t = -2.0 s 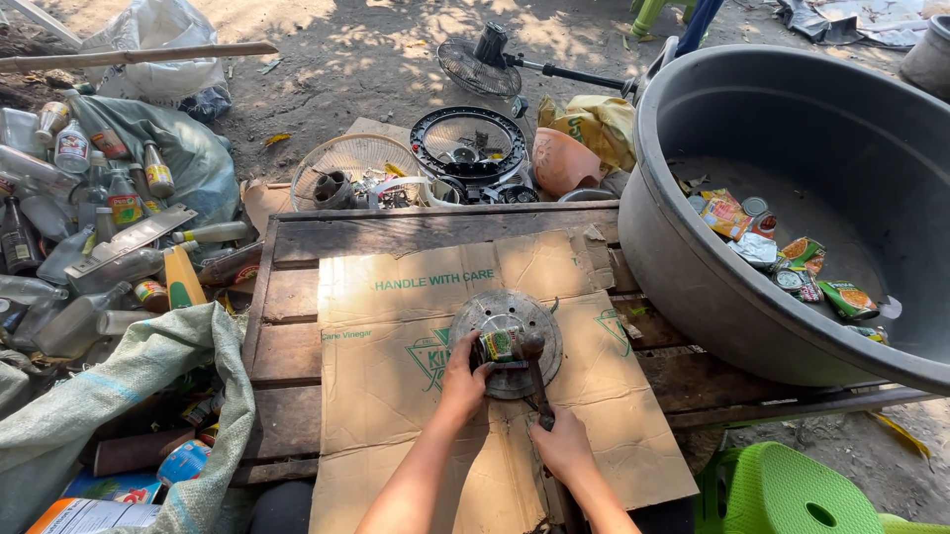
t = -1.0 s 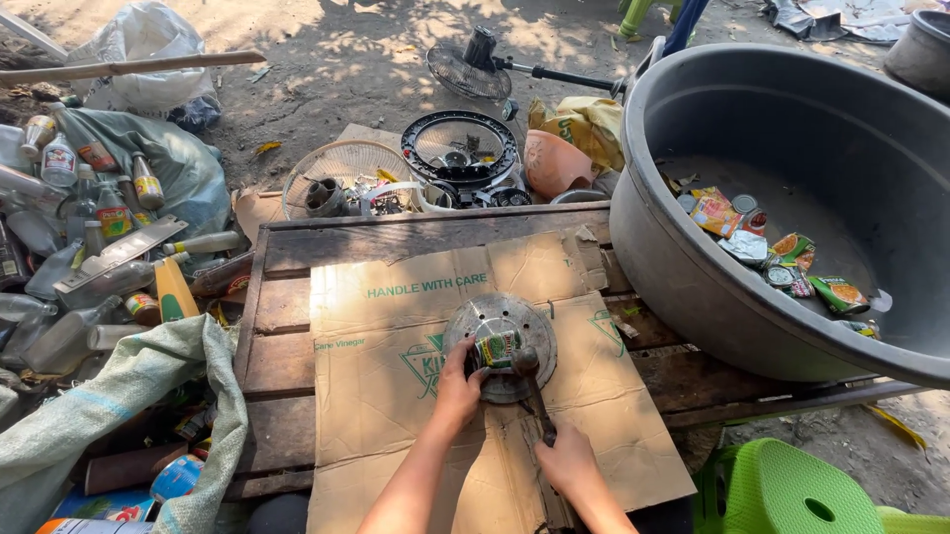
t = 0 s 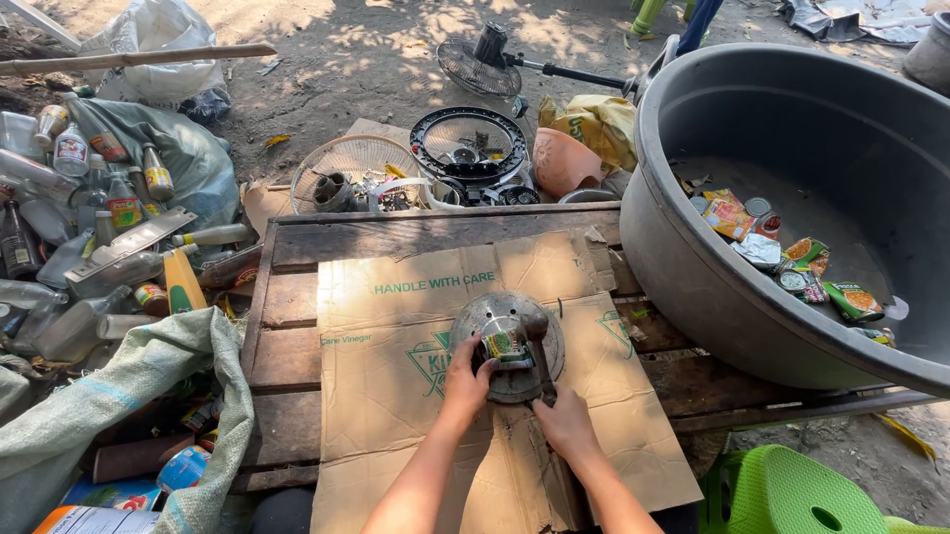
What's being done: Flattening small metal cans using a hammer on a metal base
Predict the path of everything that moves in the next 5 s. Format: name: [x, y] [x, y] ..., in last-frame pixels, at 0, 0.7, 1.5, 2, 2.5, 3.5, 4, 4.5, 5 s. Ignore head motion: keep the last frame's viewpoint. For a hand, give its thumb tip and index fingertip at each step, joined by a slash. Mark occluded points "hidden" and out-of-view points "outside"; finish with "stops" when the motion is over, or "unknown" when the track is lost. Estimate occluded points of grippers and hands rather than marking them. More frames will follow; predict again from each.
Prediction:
ball-peen hammer: [546, 384] [563, 399] [565, 396] [564, 396] [564, 398] [545, 397] [563, 404] [562, 402] [572, 398]
left hand: [490, 364]/[480, 336] [495, 367]/[478, 339] [492, 368]/[471, 339] [474, 348]/[479, 370] [486, 370]/[485, 341] [495, 368]/[489, 348] [496, 365]/[490, 346] [494, 365]/[487, 347] [499, 367]/[495, 350]
right hand: [540, 403]/[542, 401] [558, 423]/[559, 427] [562, 421]/[560, 423] [561, 421]/[560, 423] [561, 422]/[559, 420] [541, 423]/[541, 419] [561, 429]/[565, 431] [559, 429]/[559, 434] [561, 420]/[559, 423]

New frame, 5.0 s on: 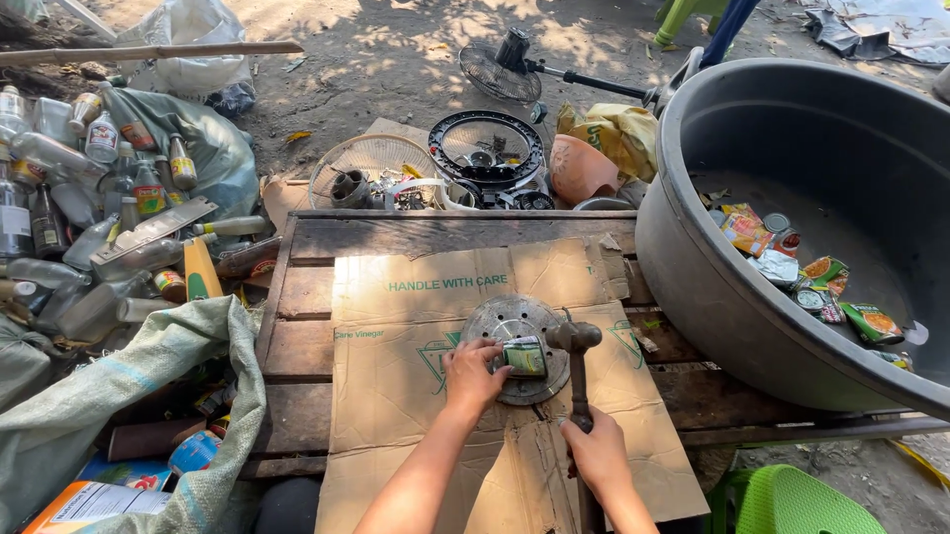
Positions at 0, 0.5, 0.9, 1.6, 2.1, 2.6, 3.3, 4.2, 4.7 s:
ball-peen hammer: [579, 403] [560, 404] [569, 404] [565, 407] [562, 411] [574, 378] [547, 397] [578, 398] [557, 411]
right hand: [567, 425]/[565, 428] [557, 430]/[557, 432] [563, 428]/[561, 433] [561, 434]/[561, 435] [556, 437]/[557, 442] [559, 399]/[557, 399] [538, 422]/[548, 401] [565, 423]/[573, 406] [555, 440]/[561, 417]

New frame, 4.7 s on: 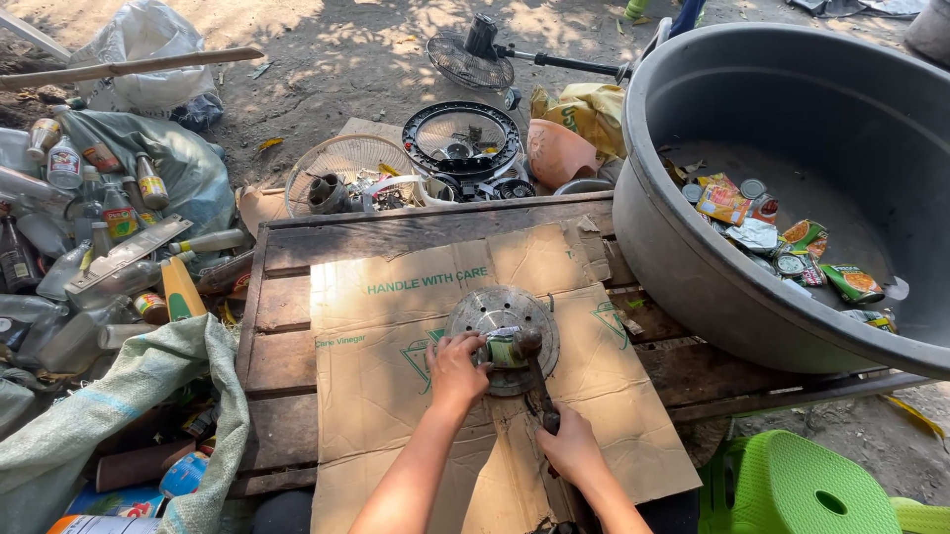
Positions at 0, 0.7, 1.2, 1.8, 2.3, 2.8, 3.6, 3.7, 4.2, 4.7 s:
ball-peen hammer: [543, 403] [558, 388] [534, 395] [536, 397] [559, 372] [542, 390] [567, 395] [565, 392] [541, 408] [538, 412]
right hand: [542, 432]/[548, 408] [548, 419]/[548, 414] [534, 426]/[536, 408] [536, 430]/[534, 421] [545, 389]/[547, 386] [542, 421]/[544, 404] [556, 424]/[556, 424] [552, 417]/[552, 414] [538, 443]/[538, 422] [532, 440]/[539, 422]

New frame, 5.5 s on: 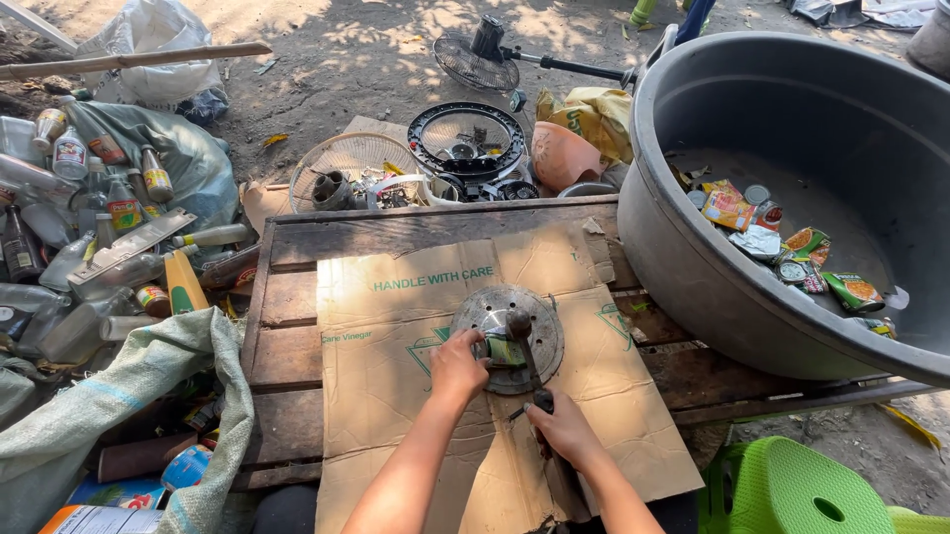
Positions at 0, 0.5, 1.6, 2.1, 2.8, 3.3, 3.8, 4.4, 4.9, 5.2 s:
ball-peen hammer: [536, 383] [537, 388] [544, 410] [547, 410] [558, 412] [553, 417] [565, 396] [543, 391] [561, 400] [563, 404]
right hand: [531, 411]/[534, 414] [529, 417]/[528, 417] [539, 451]/[539, 449] [542, 452]/[545, 454] [556, 456]/[558, 458] [552, 466]/[553, 469] [563, 443]/[563, 443] [538, 429]/[542, 430] [558, 442]/[560, 441] [555, 443]/[558, 444]

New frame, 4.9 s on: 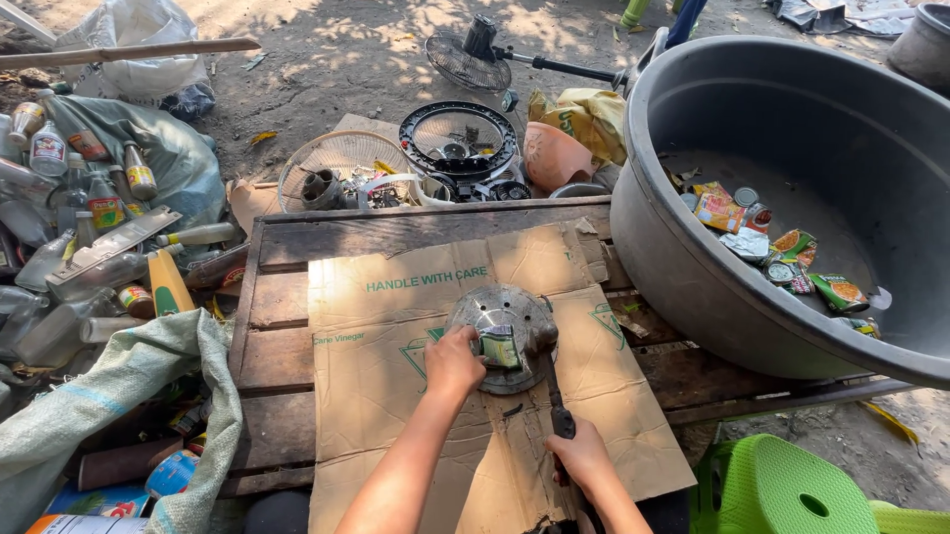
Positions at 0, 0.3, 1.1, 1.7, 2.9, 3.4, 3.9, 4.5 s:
ball-peen hammer: [555, 400] [558, 404] [557, 403] [558, 404] [563, 403] [575, 404] [553, 405] [558, 402]
left hand: [479, 360]/[475, 340] [487, 356]/[461, 337] [496, 370]/[500, 334] [488, 369]/[467, 329] [482, 347]/[482, 349] [489, 346]/[482, 328] [479, 344]/[475, 338] [476, 348]/[479, 343]

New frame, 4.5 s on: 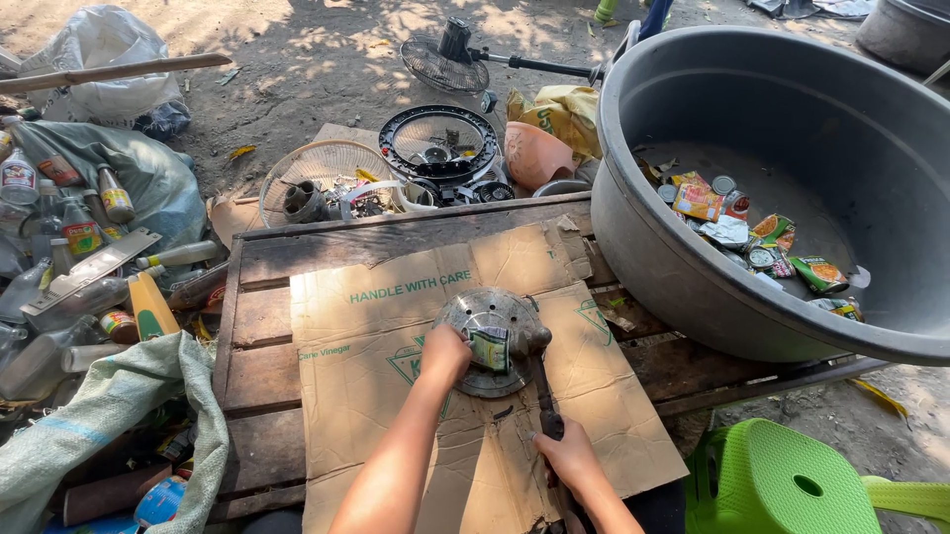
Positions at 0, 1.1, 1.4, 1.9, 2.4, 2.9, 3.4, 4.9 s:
small green-labelled tin can: [488, 347] [483, 348] [483, 348] [482, 350] [478, 353] [476, 346] [454, 339] [470, 346]
left hand: [461, 351]/[465, 346] [462, 349]/[459, 350] [455, 348]/[451, 349] [464, 350]/[460, 353] [455, 353]/[454, 352] [473, 347]/[452, 350] [457, 346]/[442, 305] [478, 373]/[452, 327]
right hand: [538, 439]/[542, 442] [531, 433]/[533, 436] [527, 434]/[532, 439] [520, 425]/[521, 409] [539, 442]/[539, 446] [538, 435]/[539, 434] stops

